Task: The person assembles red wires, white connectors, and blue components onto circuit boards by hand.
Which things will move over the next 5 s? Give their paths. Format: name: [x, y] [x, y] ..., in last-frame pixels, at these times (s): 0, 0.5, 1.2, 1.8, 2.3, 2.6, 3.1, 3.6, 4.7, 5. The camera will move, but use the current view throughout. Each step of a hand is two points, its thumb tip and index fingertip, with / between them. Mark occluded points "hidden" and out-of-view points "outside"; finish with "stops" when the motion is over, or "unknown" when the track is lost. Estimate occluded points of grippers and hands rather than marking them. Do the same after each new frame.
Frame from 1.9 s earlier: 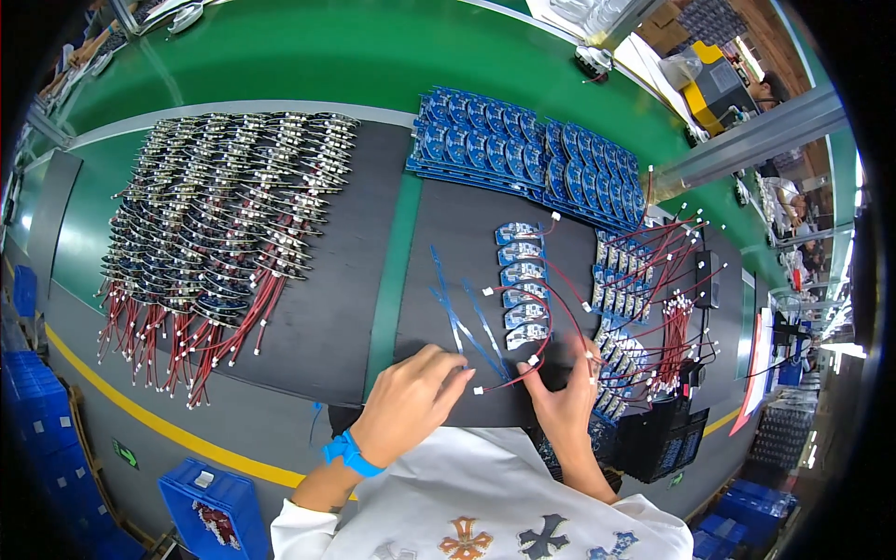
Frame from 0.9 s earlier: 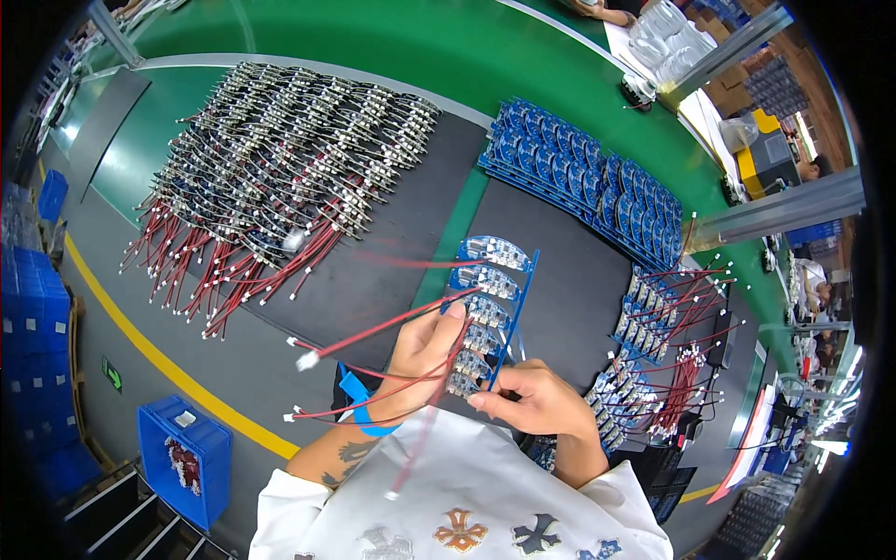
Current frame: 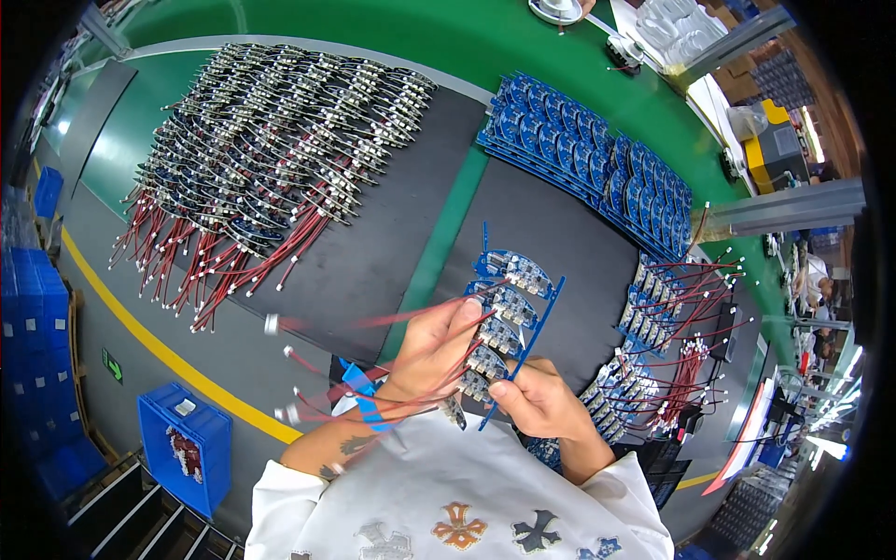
circuit board panel with red wires: [498, 329] [509, 335] [420, 308] [532, 275] [535, 293] [535, 309] [516, 320] [501, 327] [494, 336] [490, 336]
blue panel edge strip: [525, 350] [536, 363] [524, 346] [614, 325] [616, 335] [614, 339] [614, 342] [600, 369] [558, 292] [561, 299]
left hand: [478, 302]/[500, 315] [493, 319]/[501, 341] [378, 240]/[409, 270] [537, 249]/[512, 265] [537, 294]/[521, 301] [532, 312]/[512, 317] [513, 353]/[508, 334] [486, 362]/[498, 338] [489, 362]/[468, 363] [502, 397]/[477, 387]
right hand: [487, 392]/[481, 388] [515, 364]/[512, 381] [541, 311]/[511, 355] [639, 302]/[604, 326] [642, 310]/[604, 335] [640, 312]/[602, 339] [637, 315]/[600, 344] [611, 364]/[564, 399] [548, 301]/[568, 302] [499, 408]/[498, 381]

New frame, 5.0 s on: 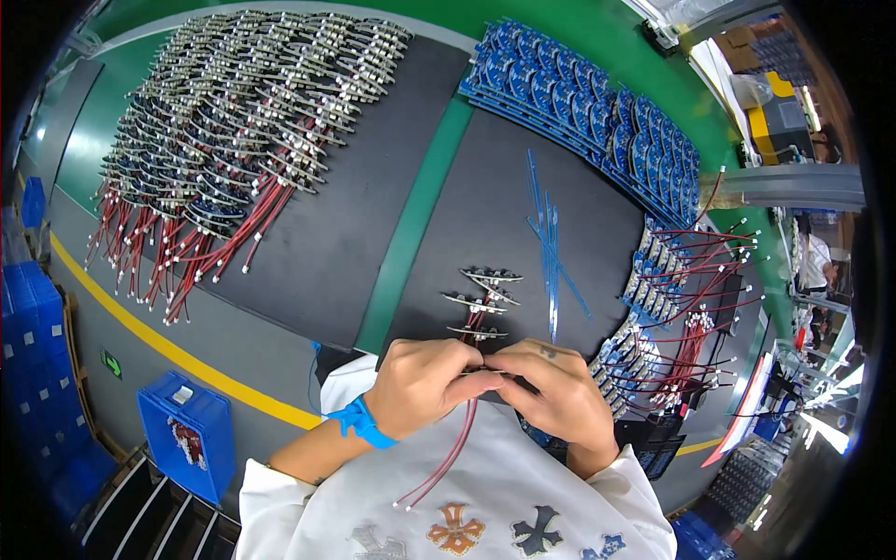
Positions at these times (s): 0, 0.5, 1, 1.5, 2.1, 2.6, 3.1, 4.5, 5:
circuit board panel with red wires: [482, 311] [477, 315] [475, 317] [468, 309] [458, 316] [420, 342] [277, 258] [272, 248] [283, 239]
left hand: [496, 379]/[469, 368] [477, 385]/[454, 362] [463, 370]/[451, 353] [441, 350]/[439, 339] [432, 348]/[430, 340] [395, 379]/[391, 364] [281, 299]/[269, 286] [274, 275]/[264, 266] [281, 270]/[270, 260]
right hand: [493, 390]/[492, 361] [508, 354]/[503, 333] [493, 366]/[502, 331] [499, 322]/[504, 316] [502, 318]/[505, 300] [461, 345]/[459, 317] [327, 241]/[307, 213] [277, 217]/[291, 210] [317, 218]/[328, 204]

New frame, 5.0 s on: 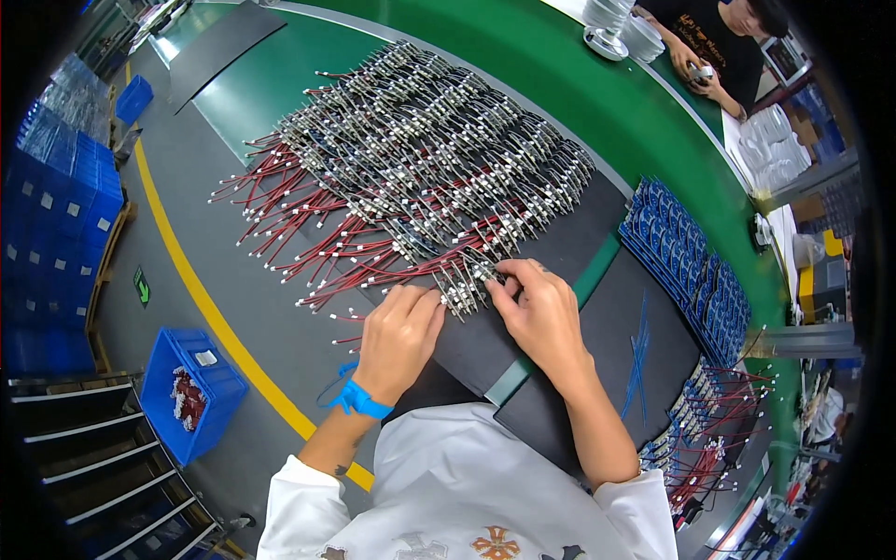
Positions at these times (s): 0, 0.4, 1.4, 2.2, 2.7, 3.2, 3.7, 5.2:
circuit board panel with red wires: [465, 287] [469, 294] [457, 269] [441, 269] stops
circuit board panel with red wires: [661, 451] [661, 451] [661, 451] [661, 451] [669, 458] [638, 469] [582, 424] [527, 375]
circuit board panel with red wires: hidden hidden hidden [696, 426] [693, 450] [668, 465] [652, 402] [674, 384]
left hand: [440, 309]/[439, 297] [441, 318]/[440, 307] [434, 289]/[431, 277] [408, 291]/[414, 273] [573, 440]/[588, 432] [614, 444]/[611, 453] [576, 446]/[594, 413] [521, 334]/[540, 341]
right hand: [497, 283]/[507, 276] [496, 291]/[507, 283] [489, 280]/[492, 276] outside [655, 482]/[670, 473] [610, 507]/[615, 496] [686, 473]/[696, 453] [744, 484]/[740, 475]

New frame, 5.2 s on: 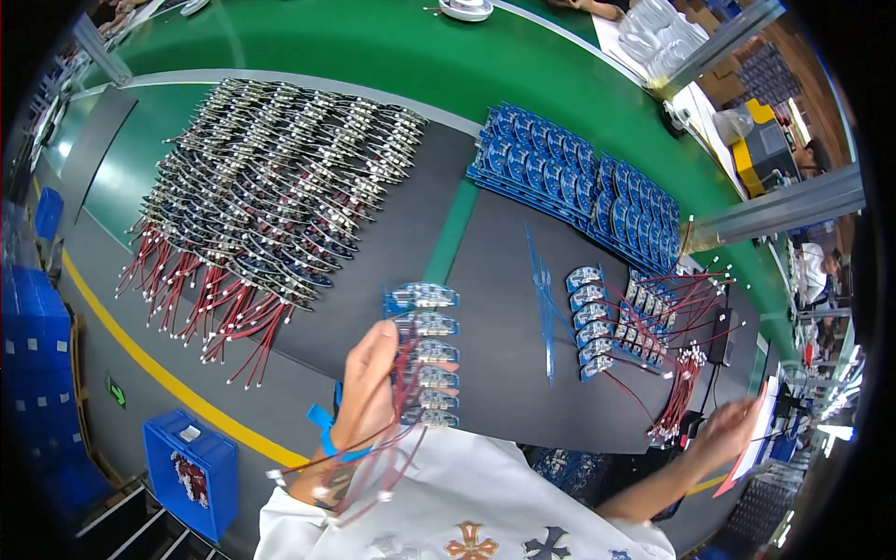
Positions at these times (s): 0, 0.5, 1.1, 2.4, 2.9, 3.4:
circuit board panel with red wires: [424, 356] [454, 397] [434, 395] [439, 426] [379, 397] [390, 422]
small circuit board with red wire: hidden [478, 357] [502, 283] stops
small circuit board with red wire: hidden hidden hidden [474, 382] [494, 307] [493, 307]
small circuit board with red wire: hidden hidden hidden hidden [389, 382] [472, 363]
left hand: [388, 321]/[422, 318] [445, 373]/[459, 375] [421, 373]/[426, 385] [428, 393]/[440, 405] [358, 375]/[381, 364] [364, 383]/[395, 407]
right hand: [736, 391]/[727, 383] [496, 368]/[488, 351] [498, 343]/[502, 316] [491, 385]/[486, 370] [508, 322]/[509, 305] [491, 368]/[487, 353]

